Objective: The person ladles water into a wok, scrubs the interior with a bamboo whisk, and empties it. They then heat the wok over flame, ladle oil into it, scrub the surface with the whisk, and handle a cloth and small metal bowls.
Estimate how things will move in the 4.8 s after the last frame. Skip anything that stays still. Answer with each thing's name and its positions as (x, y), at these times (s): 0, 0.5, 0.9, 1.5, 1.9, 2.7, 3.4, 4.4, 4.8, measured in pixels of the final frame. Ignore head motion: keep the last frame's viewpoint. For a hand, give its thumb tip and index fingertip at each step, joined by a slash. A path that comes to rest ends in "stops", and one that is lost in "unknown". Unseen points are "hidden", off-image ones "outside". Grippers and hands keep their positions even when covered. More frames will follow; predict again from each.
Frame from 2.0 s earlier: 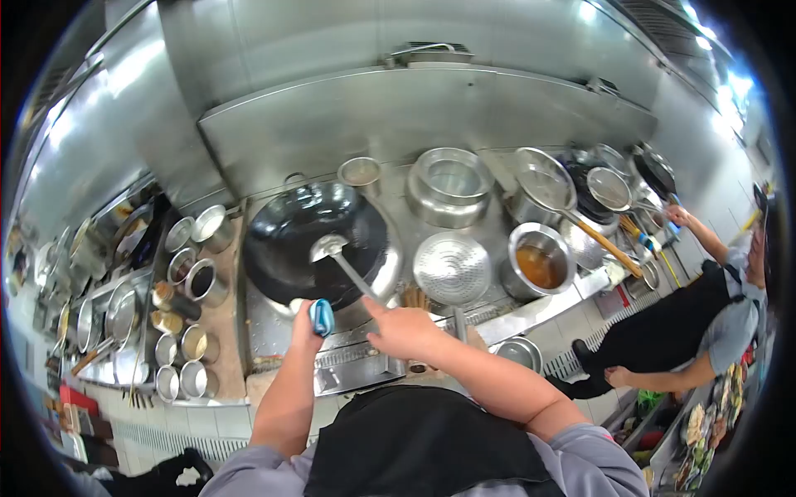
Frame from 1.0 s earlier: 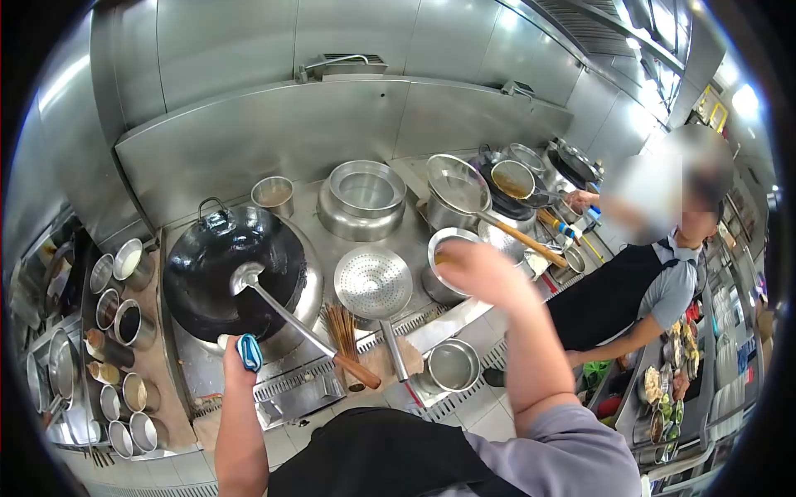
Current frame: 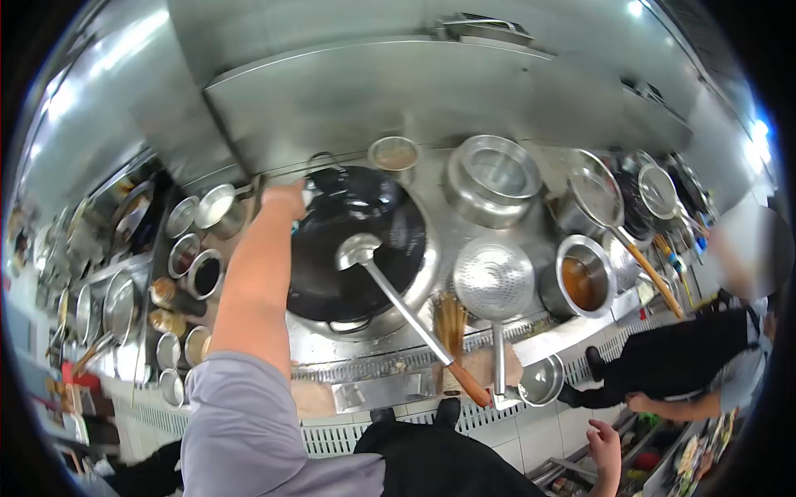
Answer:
folded blue and white cloth: (302, 204) (276, 164) (267, 227) (434, 416) (456, 417) (377, 371) (248, 223) (399, 415) (364, 417)
left hand: (299, 214)/(298, 185) (279, 159)/(279, 128) (281, 212)/(281, 174) (456, 409)/(448, 375) (469, 419)/(462, 399) (390, 355)/(376, 337) (263, 197)/(269, 202) (426, 374)/(419, 368) (355, 371)/(378, 379)
right hand: (588, 434)/(588, 425) (575, 447)/(578, 439) (618, 404)/(613, 393) unknown

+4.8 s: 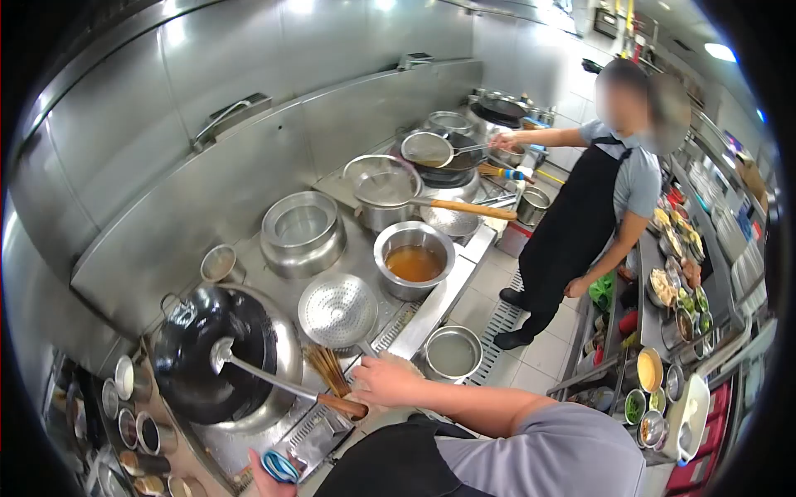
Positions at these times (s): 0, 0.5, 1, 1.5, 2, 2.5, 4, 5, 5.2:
steel ladle with wooden grip: (284, 383) (266, 371) (304, 368) (301, 388) (301, 388) (305, 395) (198, 350) (234, 347) (282, 375)
folded blue and white cloth: (277, 466) (253, 421) stops
left hand: (245, 435)/(266, 434) (222, 417)/(247, 408) (219, 413)/(239, 407) (234, 406)/(241, 406) stops
right hand: (357, 395)/(356, 377) (319, 397)/(306, 378) (369, 408)/(362, 392) (360, 421)/(355, 410) (359, 421)/(360, 413) (363, 419)/(357, 410) (221, 375)/(224, 366) (274, 377)/(270, 365) (333, 404)/(326, 393)

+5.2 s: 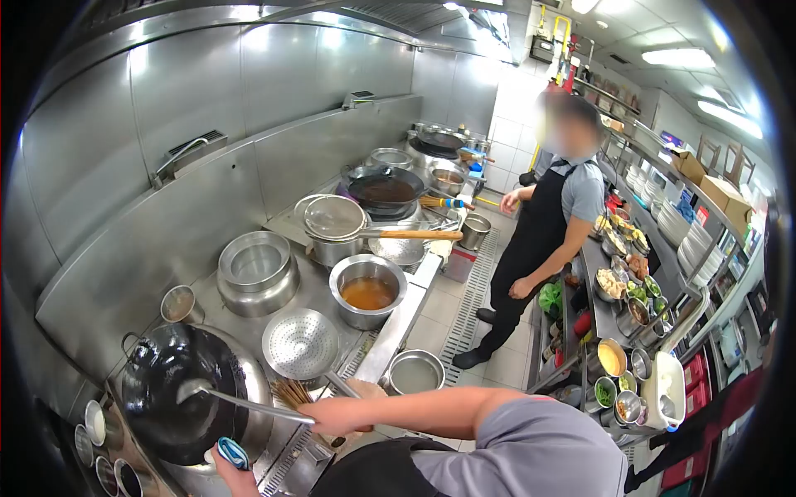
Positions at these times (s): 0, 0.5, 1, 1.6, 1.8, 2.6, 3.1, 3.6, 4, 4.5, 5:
steel ladle with wooden grip: (259, 406) (286, 412) (291, 411) (291, 412) (286, 415) (279, 415) (282, 417) (288, 393) (291, 267) (240, 154) (237, 159)
folded blue and white cloth: (230, 454) (226, 454) (224, 456) (225, 456) (227, 455) (228, 454) (230, 455) (234, 459) outside outside outside
left hand: (211, 443)/(221, 442) (205, 437)/(216, 438) (202, 444)/(217, 447) (203, 444)/(220, 447) (206, 444)/(224, 447) (211, 443)/(224, 447) (211, 442)/(225, 446) (211, 446)/(230, 453) (276, 496)/outside outside outside/(287, 496)
right hand: (315, 426)/(306, 417) (351, 438)/(333, 423) (354, 434)/(341, 427) (355, 438)/(341, 431) (350, 440)/(333, 431) (343, 441)/(336, 435) (340, 438)/(342, 433) (346, 418)/(347, 412) (321, 302)/(324, 303) (250, 183)/(252, 189) (263, 186)/(269, 188)

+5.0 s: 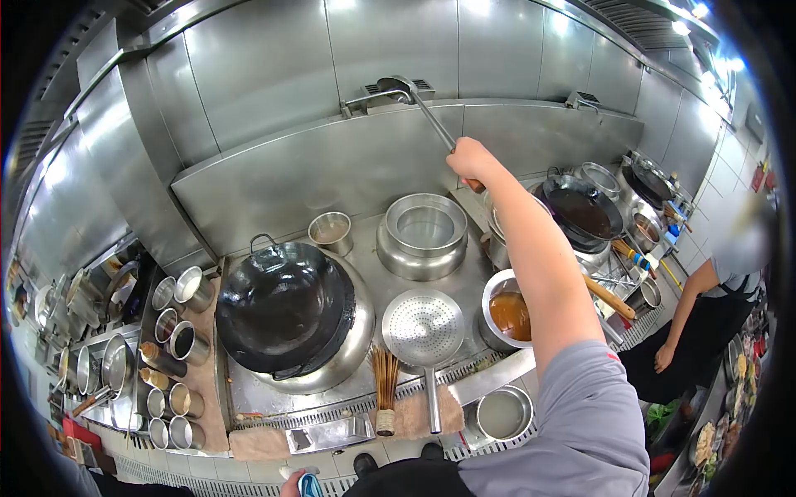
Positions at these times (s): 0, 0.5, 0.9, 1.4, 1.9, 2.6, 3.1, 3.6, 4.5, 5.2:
steel ladle with wooden grip: (433, 121) (461, 206) (436, 245) (403, 264) (307, 343) (365, 328) (439, 238) (407, 243) (333, 350) (400, 380)
folded blue and white cloth: (306, 483) (312, 489) outside (264, 478) (262, 463) (269, 406) (282, 384) (278, 383) (244, 467) (249, 462)
left hand: (286, 448)/(298, 448) (290, 452)/(299, 450) (277, 467)/(288, 466) (259, 461)/(265, 462) (260, 446)/(265, 447) (248, 384)/(272, 395) (276, 366)/(280, 367) (273, 368)/(274, 370) (235, 442)/(253, 449) (247, 443)/(258, 446)
right hand: (456, 161)/(462, 166) (468, 239)/(471, 245) (437, 251)/(440, 255) (410, 265)/(404, 269) (337, 375)/(324, 375) (380, 388)/(386, 386) (438, 265)/(442, 272) (412, 246)/(413, 250) (343, 414)/(351, 408) (380, 416)/(397, 402)

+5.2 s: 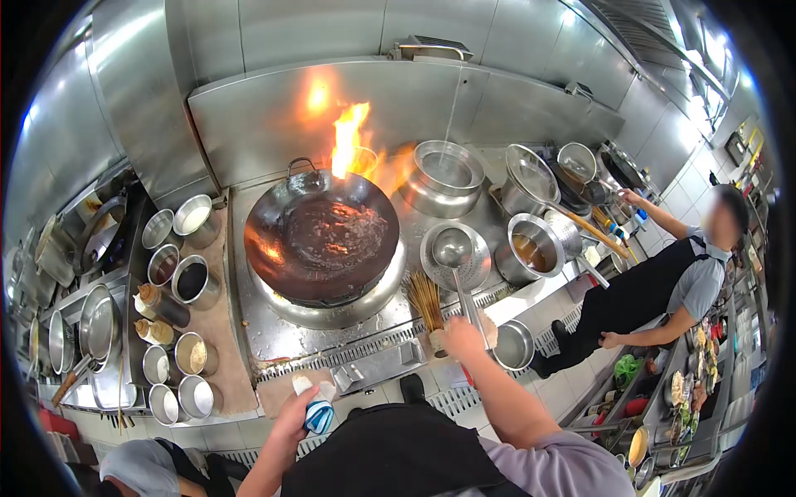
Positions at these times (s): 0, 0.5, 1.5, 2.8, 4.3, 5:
folded blue and white cloth: (316, 410) (310, 410) (341, 352) (345, 310) (334, 311) (338, 396)
bamboo whisk: (429, 313) (432, 240) (312, 227) (337, 196) (398, 307) (392, 301)
left hand: (314, 385)/(322, 388) (301, 385)/(308, 385) (315, 334)/(339, 347) (333, 294)/(339, 298) (329, 289)/(336, 293) (341, 371)/(352, 381)
right hand: (444, 333)/(455, 319) (468, 271)/(454, 254) (330, 234)/(331, 232) (352, 210)/(359, 213) (420, 348)/(424, 314) (415, 352)/(420, 313)

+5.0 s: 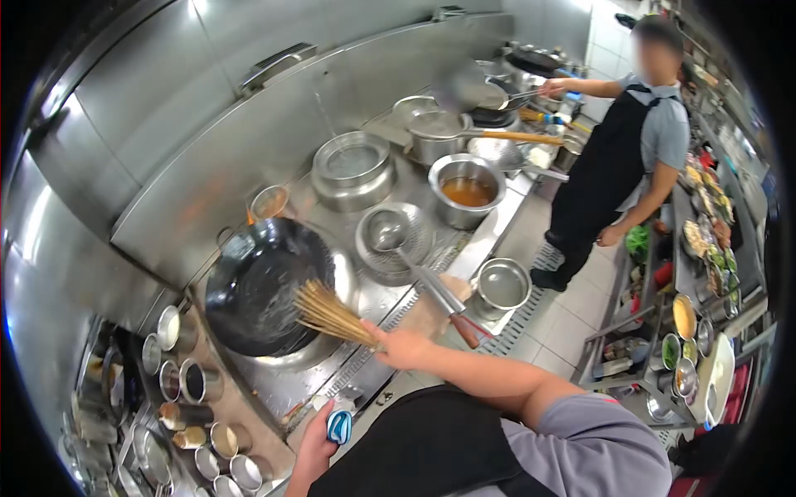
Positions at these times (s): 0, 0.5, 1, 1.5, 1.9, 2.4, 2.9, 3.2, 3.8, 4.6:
folded blue and white cloth: (337, 422) (294, 377) (270, 386) (419, 350) (340, 393) (355, 405) (360, 388) (400, 359) (399, 362) (325, 419)
bamboo whisk: (340, 318) (294, 290) (343, 308) (418, 252) (316, 284) (323, 325) (337, 323) (337, 320) (337, 316) (336, 275)
left hand: (329, 400)/(343, 404) (264, 353)/(295, 360) (278, 367)/(276, 362) (431, 346)/(420, 330) (358, 389)/(348, 375) (366, 394)/(357, 378) (373, 396)/(368, 375) (403, 400)/(405, 335) (416, 384)/(413, 357) (318, 392)/(336, 387)
right hand: (379, 354)/(364, 317) (329, 336)/(322, 294) (391, 334)/(374, 300) (447, 291)/(441, 259) (372, 317)/(348, 282) (368, 344)/(348, 312) (378, 348)/(365, 317) (380, 362)/(366, 332) (390, 348)/(380, 315) (380, 316)/(376, 278)

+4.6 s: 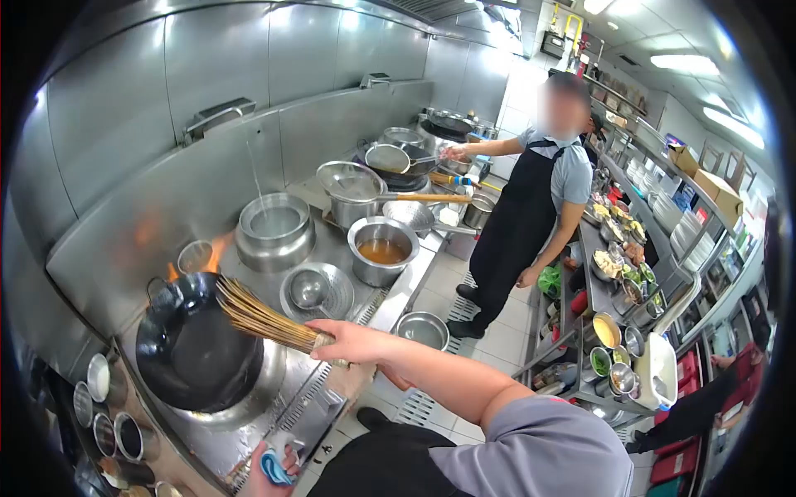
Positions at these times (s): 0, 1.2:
folded blue and white cloth: (275, 466) (253, 428)
bamboo whisk: (274, 322) (318, 325)
left hand: (264, 439)/(280, 434) (231, 412)/(253, 407)
right hand: (318, 357)/(309, 325) (336, 342)/(338, 337)

